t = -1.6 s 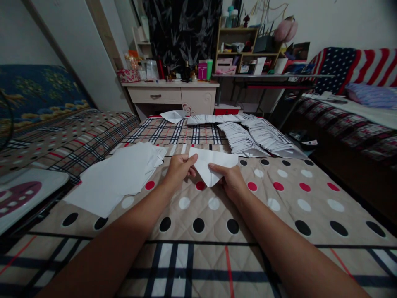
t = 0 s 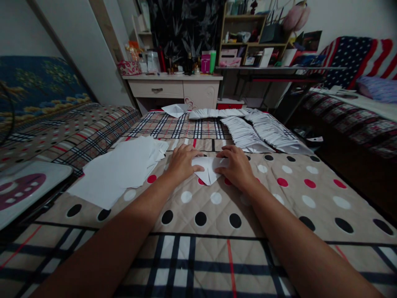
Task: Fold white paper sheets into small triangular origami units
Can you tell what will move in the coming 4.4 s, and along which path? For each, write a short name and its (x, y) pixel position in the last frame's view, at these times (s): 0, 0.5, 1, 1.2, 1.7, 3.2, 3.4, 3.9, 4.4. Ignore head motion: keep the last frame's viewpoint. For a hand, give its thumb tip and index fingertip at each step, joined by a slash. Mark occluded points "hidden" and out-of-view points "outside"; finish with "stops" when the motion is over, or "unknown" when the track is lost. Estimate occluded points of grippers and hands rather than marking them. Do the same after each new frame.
folded white paper sheet: (209, 167) (209, 169) (209, 171) (209, 170) (209, 171) (206, 157) (207, 157) (209, 155) (212, 155)
left hand: (202, 168)/(203, 157) (203, 169)/(205, 159) (203, 168)/(204, 168) (203, 168)/(204, 170) (209, 169)/(202, 173) (202, 148)/(197, 148) (199, 143)/(197, 151) (196, 141)/(198, 152) (192, 152)/(199, 153)
right hand: (218, 168)/(217, 157) (218, 168)/(213, 155) (220, 168)/(214, 167) (220, 168)/(214, 169) (214, 167)/(218, 170) (217, 155)/(218, 159) (219, 156)/(219, 157) (222, 153)/(225, 158) (226, 158)/(225, 161)

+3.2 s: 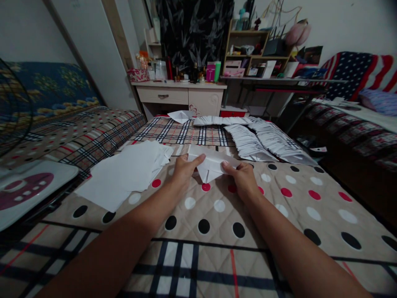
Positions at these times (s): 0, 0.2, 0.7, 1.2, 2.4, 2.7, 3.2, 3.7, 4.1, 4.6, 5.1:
left hand: (207, 155)/(201, 154) (204, 149)/(201, 157) (202, 148)/(202, 158) (197, 159)/(204, 159) (206, 167)/(208, 170) (205, 166)/(206, 167) (205, 166)/(205, 167) (205, 167)/(205, 167) (206, 167)/(204, 165) stops
right hand: (221, 162)/(222, 166) (224, 163)/(223, 164) (226, 161)/(230, 166) (230, 166)/(230, 168) (224, 167)/(225, 174) (225, 168)/(228, 175) (226, 171)/(232, 177) (226, 174)/(235, 177) (227, 176)/(235, 179) stops

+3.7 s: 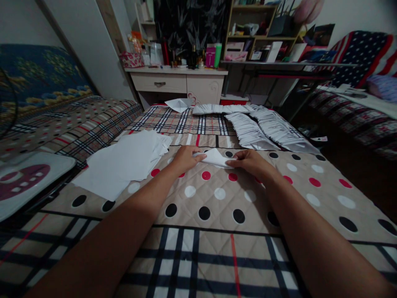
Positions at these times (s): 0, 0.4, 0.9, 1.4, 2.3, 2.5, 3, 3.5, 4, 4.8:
folded white paper sheet: (215, 158) (215, 159) (214, 158) (214, 158) (214, 158) (213, 156) (210, 145) (209, 145) (220, 142) (224, 142)
left hand: (205, 156)/(205, 156) (206, 156)/(204, 154) (206, 152)/(201, 154) (206, 154)/(201, 152) (202, 159)/(195, 153) (202, 160)/(195, 157) (205, 143)/(201, 144) (204, 142)/(199, 146) (202, 142)/(201, 148) (216, 150)/(212, 157)
right hand: (226, 163)/(236, 166) (228, 165)/(236, 168) (227, 165)/(236, 168) (228, 166)/(236, 168) (227, 166)/(229, 161) (224, 165)/(228, 161) (215, 157)/(221, 161) (213, 159)/(220, 162) (235, 144)/(238, 152) (235, 143)/(237, 155)

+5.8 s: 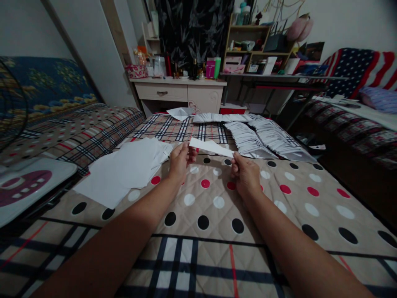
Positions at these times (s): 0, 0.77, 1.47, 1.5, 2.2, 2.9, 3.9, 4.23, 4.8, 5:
folded white paper sheet: (211, 147) (204, 145) (202, 145) (202, 145) (205, 157) (207, 178) (215, 170) (211, 168) stops
left hand: (192, 144)/(193, 146) (201, 149)/(187, 136) (204, 152)/(193, 139) (204, 152)/(194, 139) (205, 150)/(203, 156) (214, 160)/(207, 151) (214, 158)/(209, 160) (215, 159)/(211, 158) (216, 158)/(213, 161) (215, 160)/(213, 161)
right hand: (234, 152)/(233, 162) (224, 157)/(223, 169) (221, 159)/(220, 170) (221, 159)/(220, 171) (215, 159)/(220, 175) (209, 173)/(218, 179) (215, 169)/(218, 173) (208, 169)/(213, 171) (214, 167)/(215, 171) (214, 167)/(216, 171)

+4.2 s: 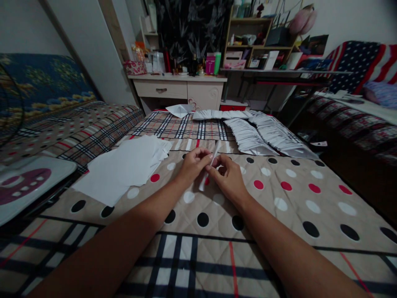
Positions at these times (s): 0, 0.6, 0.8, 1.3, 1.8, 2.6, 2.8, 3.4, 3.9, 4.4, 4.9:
folded white paper sheet: (210, 166) (209, 165) (209, 165) (212, 168) (213, 168) (211, 169) (211, 169) (213, 165) (216, 164) (214, 171) (224, 167)
left hand: (215, 156)/(210, 155) (215, 155)/(213, 159) (215, 157)/(213, 159) (215, 163)/(215, 160) (217, 164)/(216, 161) (215, 163)/(215, 161) (215, 162)/(216, 161) (211, 166)/(216, 162) (205, 163)/(211, 151) (205, 164)/(211, 148) (214, 169)/(222, 172)
right hand: (208, 167)/(213, 168) (213, 164)/(215, 168) (214, 164)/(215, 168) (215, 162)/(217, 168) (217, 165)/(218, 170) (212, 160)/(217, 170) (214, 163)/(217, 170) (217, 171)/(215, 174) (215, 169)/(216, 163) (220, 167)/(217, 164) (226, 166)/(223, 165)

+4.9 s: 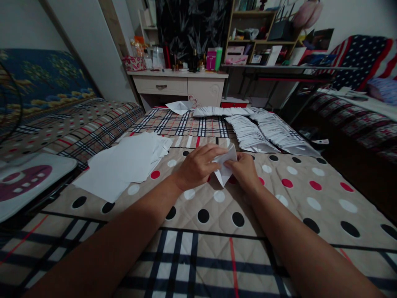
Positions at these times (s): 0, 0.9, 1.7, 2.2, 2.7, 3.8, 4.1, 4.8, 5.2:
folded white paper sheet: (225, 164) (214, 161) (212, 164) (214, 163) (217, 164) (216, 165) (215, 169) (212, 171) (210, 171)
left hand: (214, 165)/(222, 169) (215, 156)/(215, 159) (218, 164)/(213, 163) (211, 163)/(215, 156) (210, 157)/(213, 155) (219, 158)/(214, 148) (220, 159)/(217, 157) (218, 154)/(214, 157) (212, 153)/(210, 160)
right hand: (226, 163)/(224, 162) (223, 153)/(220, 146) (218, 157)/(220, 160) (220, 155)/(222, 158) (218, 155)/(224, 160) (226, 151)/(223, 165) (219, 154)/(221, 164) (218, 157)/(217, 166) (214, 161)/(211, 163)

